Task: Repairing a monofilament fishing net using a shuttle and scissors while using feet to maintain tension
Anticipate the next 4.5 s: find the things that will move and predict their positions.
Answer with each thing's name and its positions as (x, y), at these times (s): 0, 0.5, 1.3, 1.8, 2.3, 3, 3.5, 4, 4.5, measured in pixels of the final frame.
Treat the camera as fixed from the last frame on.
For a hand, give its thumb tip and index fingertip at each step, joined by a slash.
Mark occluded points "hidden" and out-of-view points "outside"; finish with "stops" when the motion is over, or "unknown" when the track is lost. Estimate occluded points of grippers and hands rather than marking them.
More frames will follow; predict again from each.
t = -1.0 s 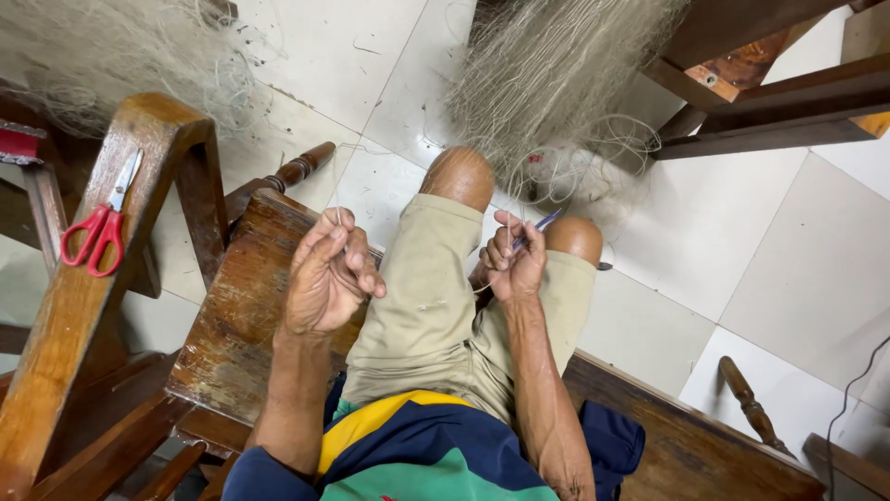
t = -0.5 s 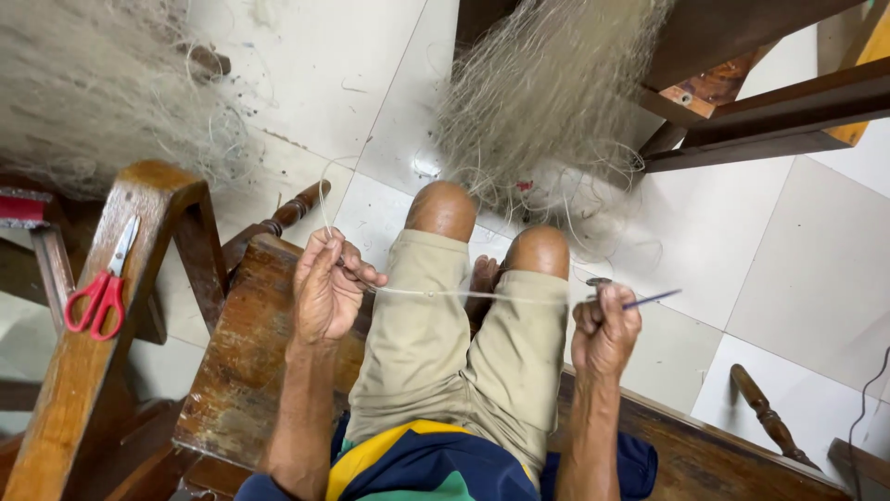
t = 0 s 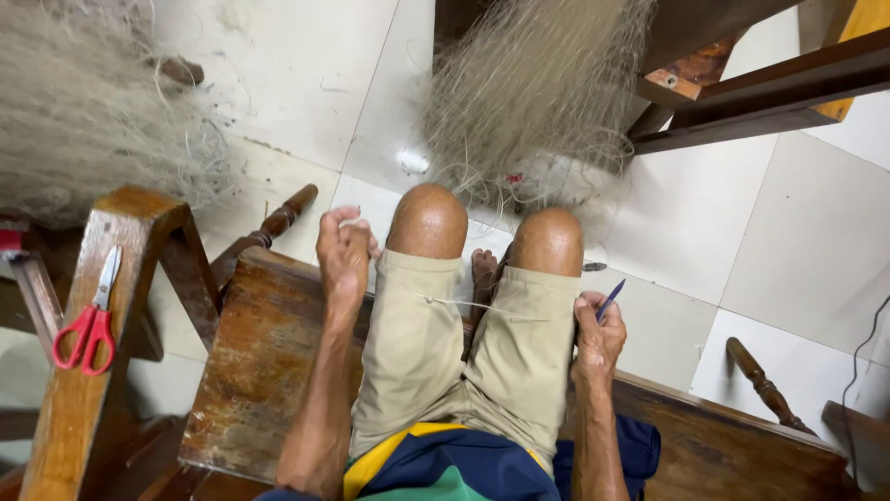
blue netting shuttle: (608, 301) (627, 286) (662, 298) (656, 351) (676, 365) (636, 404) (591, 396) (510, 394) (625, 406)
clear monofilament line strands: (473, 305) (480, 314) (518, 344) (580, 374) (599, 369) (555, 384) (536, 369) (455, 370) (481, 359)
left hand: (361, 224)/(355, 211) (380, 217)/(376, 202) (399, 243)/(379, 214) (563, 403)/(563, 376) (560, 428)/(554, 426) (477, 343)/(512, 308) (529, 347)/(552, 330) (421, 362)/(441, 351) (344, 324)/(365, 309)
right hand: (585, 298)/(590, 294) (602, 284)/(608, 274) (629, 297)/(632, 294) (608, 349)/(616, 349) (624, 360)/(633, 357) (581, 403)/(580, 392) (548, 388)/(532, 390) (481, 394)/(457, 383) (598, 386)/(556, 370)

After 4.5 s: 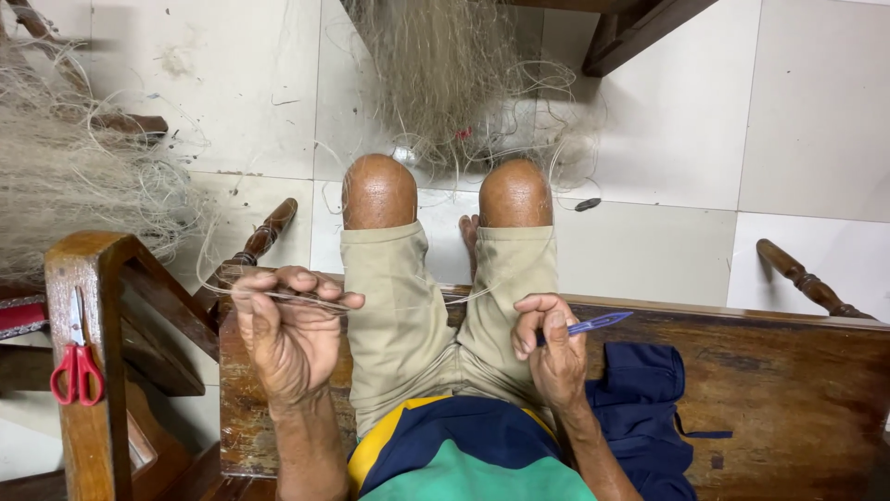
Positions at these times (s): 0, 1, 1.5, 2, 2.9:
blue netting shuttle: (592, 324) (628, 269) (624, 316) (584, 315) (571, 264)
clear monofilament line strands: (417, 308) (407, 304) (457, 335) (496, 325) (482, 310)
left hand: (256, 301)/(267, 281) (197, 306)/(210, 287) (300, 253)/(299, 244) (471, 347)/(488, 315) (409, 278)/(439, 259)
right hand: (560, 310)/(519, 306) (597, 258)/(589, 259) (591, 293)/(574, 304) (538, 294)/(519, 294) (532, 257)/(520, 266)

